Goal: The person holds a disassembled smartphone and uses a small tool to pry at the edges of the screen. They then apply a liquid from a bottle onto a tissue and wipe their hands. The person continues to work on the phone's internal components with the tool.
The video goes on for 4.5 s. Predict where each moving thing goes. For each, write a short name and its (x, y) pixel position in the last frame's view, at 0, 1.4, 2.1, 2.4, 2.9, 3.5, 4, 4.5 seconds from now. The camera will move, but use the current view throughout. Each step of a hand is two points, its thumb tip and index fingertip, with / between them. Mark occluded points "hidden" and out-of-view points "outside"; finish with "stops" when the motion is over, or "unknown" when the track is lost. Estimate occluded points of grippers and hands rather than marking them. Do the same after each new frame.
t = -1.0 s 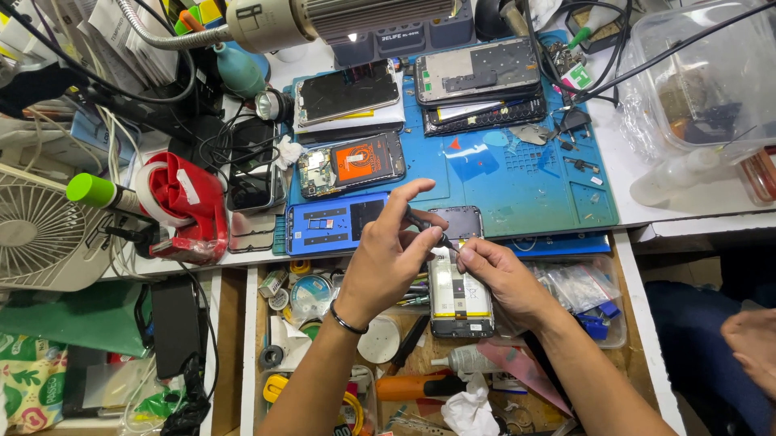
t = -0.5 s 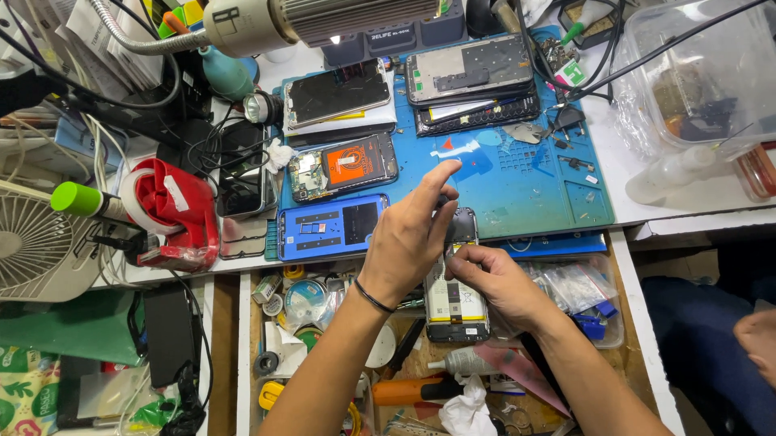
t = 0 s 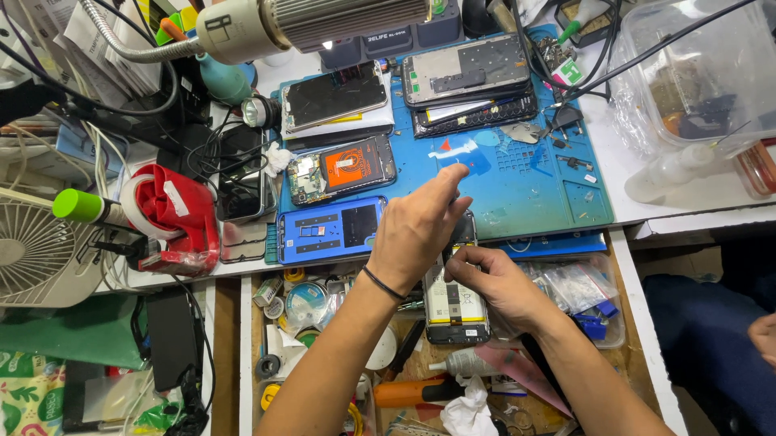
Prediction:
small dark precision screwdriver: hidden hidden hidden (438, 199) (430, 236) (430, 241) (432, 244) (385, 260)
left hand: (464, 202)/(469, 175) (482, 217)/(463, 172) (455, 205)/(480, 167) (437, 206)/(451, 158) (433, 245)/(445, 204) (439, 250)/(452, 207) (441, 250)/(457, 209) (398, 260)/(394, 249)
right hand: (445, 269)/(447, 285) (444, 269)/(447, 282) (445, 267)/(447, 282) (448, 263)/(446, 284) (453, 259)/(452, 291) (452, 263)/(452, 284) (449, 263)/(449, 283) (451, 259)/(463, 285)

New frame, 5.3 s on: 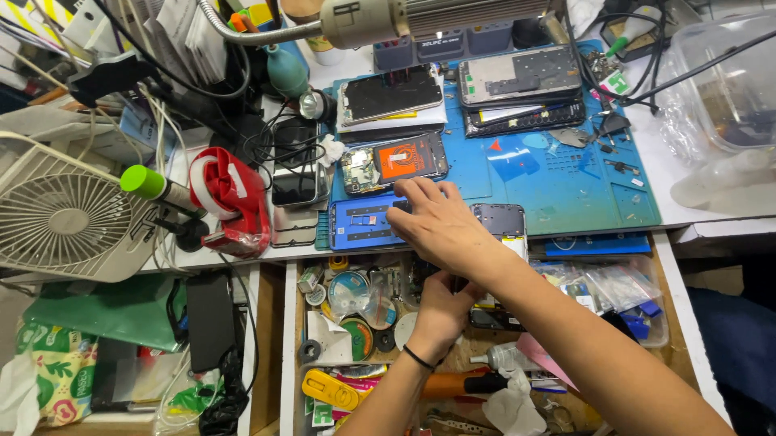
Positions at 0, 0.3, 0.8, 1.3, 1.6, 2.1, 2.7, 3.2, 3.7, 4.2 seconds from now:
small dark precision screwdriver: (453, 285) (453, 282) (455, 276) (450, 282) (398, 239) (484, 177) (465, 179) (487, 190) (477, 186) (487, 193)
left hand: (482, 279)/(482, 281) (480, 274)/(483, 276) (492, 273)/(487, 279) (474, 276)/(469, 296) (421, 251)/(424, 232) (494, 171)/(483, 159) (477, 183)/(459, 173) (502, 193)/(492, 176) (505, 184)/(479, 173) (504, 201)/(494, 169)
right hand: (398, 226)/(397, 220) (384, 226)/(379, 218) (566, 238)/(569, 286) (503, 268)/(487, 255) (508, 270)/(496, 247) (507, 263)/(489, 248) (506, 263)/(489, 247) (507, 263)/(487, 251) (506, 280)/(496, 261) (497, 269)/(479, 268)

